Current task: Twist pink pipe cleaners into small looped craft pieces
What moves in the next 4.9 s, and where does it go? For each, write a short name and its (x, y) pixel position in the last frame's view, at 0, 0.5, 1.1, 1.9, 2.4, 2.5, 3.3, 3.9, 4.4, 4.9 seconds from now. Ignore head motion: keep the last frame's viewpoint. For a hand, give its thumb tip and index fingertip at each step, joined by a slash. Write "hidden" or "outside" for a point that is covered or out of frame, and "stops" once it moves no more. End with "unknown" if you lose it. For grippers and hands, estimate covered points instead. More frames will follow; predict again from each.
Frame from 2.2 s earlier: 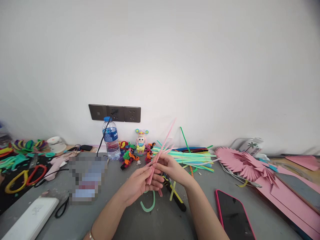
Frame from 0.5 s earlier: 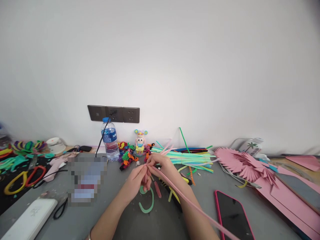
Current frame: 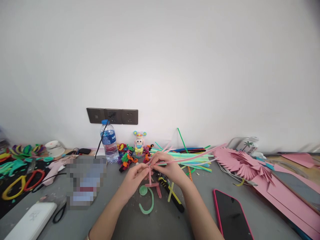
pink pipe cleaner: (162, 163) (162, 166) (161, 181) (156, 159) (152, 161) (151, 161) (152, 159) (150, 171) (152, 161) (149, 163)
left hand: (150, 168)/(153, 171) (147, 164)/(145, 172) (138, 160)/(137, 162) (141, 167)/(145, 168) (152, 174)/(151, 180) (153, 175)/(151, 181) (148, 170)/(143, 177) (136, 159)/(134, 167) (144, 165)/(142, 165) (144, 165)/(143, 168)
right hand: (150, 166)/(152, 168) (147, 165)/(148, 168) (140, 168)/(138, 167) (150, 159)/(148, 162) (150, 172)/(151, 175) (150, 171)/(151, 175) (148, 164)/(149, 168) (139, 166)/(136, 168) (145, 160)/(147, 165) (150, 158)/(152, 163)

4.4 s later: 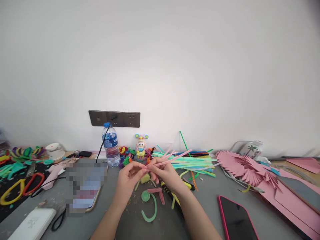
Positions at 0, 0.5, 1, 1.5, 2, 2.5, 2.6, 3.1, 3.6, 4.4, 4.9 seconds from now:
pink pipe cleaner: (155, 165) (152, 167) (154, 172) (152, 171) (153, 173) (148, 169) (148, 171) (141, 174) (151, 166) (153, 176) (152, 185)
left hand: (147, 169)/(145, 170) (147, 169)/(146, 173) (155, 177)/(156, 185) (156, 180)/(157, 184) (154, 178)/(154, 185) (146, 168)/(146, 170) (143, 166)/(143, 167) (137, 162)/(136, 164) (148, 170)/(146, 172) (155, 176)/(158, 181) (154, 182)/(155, 188)
right hand: (148, 165)/(150, 170) (154, 162)/(155, 167) (150, 170)/(154, 176) (151, 174)/(150, 177) (152, 177)/(152, 180) (147, 168)/(148, 171) (145, 169)/(146, 174) (137, 177)/(138, 175) (152, 161)/(153, 166) (151, 171)/(153, 176) (151, 180)/(153, 181)

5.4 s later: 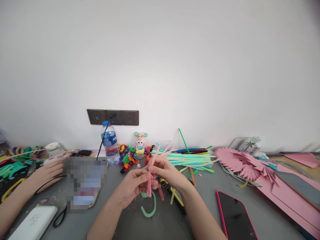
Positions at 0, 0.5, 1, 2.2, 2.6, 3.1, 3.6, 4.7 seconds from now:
pink pipe cleaner: (150, 179) (146, 173) (139, 167) (152, 169) (151, 169) (151, 166) (149, 167) (151, 177)
left hand: (151, 174)/(152, 178) (146, 166)/(146, 170) (138, 160)/(136, 164) (152, 172)/(153, 173) (154, 172)/(156, 174) (151, 170)/(153, 173) (149, 169)/(149, 174) (152, 174)/(152, 185)
right hand: (149, 168)/(150, 170) (147, 165)/(147, 168) (141, 171)/(138, 169) (151, 166)/(152, 168) (153, 167)/(153, 168) (152, 166)/(152, 168) (150, 161)/(154, 164) (151, 173)/(153, 171)

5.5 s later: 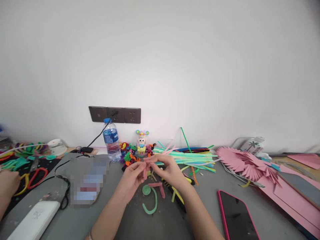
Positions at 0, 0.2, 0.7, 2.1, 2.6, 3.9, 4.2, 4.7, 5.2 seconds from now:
pink pipe cleaner: (146, 169) (144, 168) (143, 167) (152, 169) (150, 165) (153, 169) (150, 164) (147, 166) (149, 166)
left hand: (146, 163)/(148, 167) (144, 161)/(145, 165) (143, 160)/(144, 162) (155, 171)/(156, 172) (150, 168)/(153, 169) (152, 168)/(149, 184) (149, 164)/(148, 163) (148, 166)/(150, 167) (147, 165)/(146, 168)
right hand: (150, 164)/(147, 167) (146, 166)/(144, 169) (146, 167)/(142, 170) (150, 165)/(150, 168) (150, 164)/(151, 166) (156, 163)/(156, 166) (156, 157)/(157, 161) (153, 162)/(153, 164) (159, 152)/(159, 157)

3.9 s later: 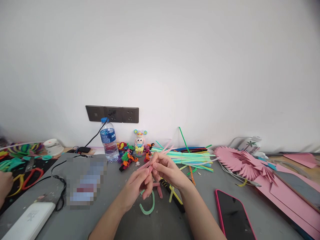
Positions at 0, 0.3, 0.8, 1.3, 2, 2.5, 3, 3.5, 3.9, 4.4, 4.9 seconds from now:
pink pipe cleaner: (150, 169) (147, 164) (144, 166) (147, 166) (153, 180) (153, 182) (153, 183) (153, 180) (151, 168) (153, 168) (146, 164)
pink pipe cleaner: hidden hidden hidden (159, 155) (158, 155) (158, 158) (161, 157) (169, 156) (187, 151) (195, 150) (175, 157)
pink pipe cleaner: hidden hidden hidden (162, 150) (154, 159) (155, 159) (154, 156) stops
left hand: (149, 168)/(146, 185) (146, 163)/(146, 163) (146, 166)/(147, 167) (145, 165)/(143, 168) (150, 178)/(153, 182) (149, 183)/(153, 184) (151, 179)/(153, 186) (150, 180)/(152, 182) (148, 168)/(151, 171) (147, 167)/(149, 171) (146, 165)/(145, 166)
right hand: (153, 163)/(153, 166) (153, 157)/(154, 161) (150, 162)/(150, 164) (157, 151)/(157, 156) (159, 151)/(159, 155) (151, 162)/(151, 162) (156, 153)/(161, 158) (164, 148)/(166, 139) (188, 142)/(188, 136) (186, 141)/(187, 158) (156, 158)/(160, 161)

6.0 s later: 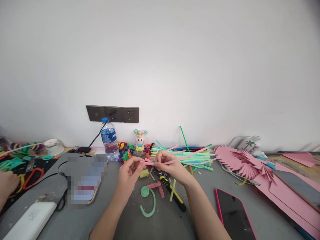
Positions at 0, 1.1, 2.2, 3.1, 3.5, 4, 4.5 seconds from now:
pink pipe cleaner: (148, 163) (148, 166) (149, 166) (145, 160) (146, 164) (156, 179) (156, 178)
pink pipe cleaner: (179, 159) (173, 153) (168, 152) (165, 163) (164, 153) stops
left hand: (144, 162)/(145, 163) (141, 161)/(142, 165) (145, 162)/(145, 164) (148, 164)/(148, 168) (152, 168)/(150, 174) (162, 185)/(160, 190) (159, 180)/(159, 180)
right hand: (154, 162)/(161, 165) (156, 166)/(156, 168) (156, 164)/(157, 168) (150, 167)/(150, 168) (154, 163)/(154, 164) (156, 167)/(153, 165) (157, 165)/(155, 164)

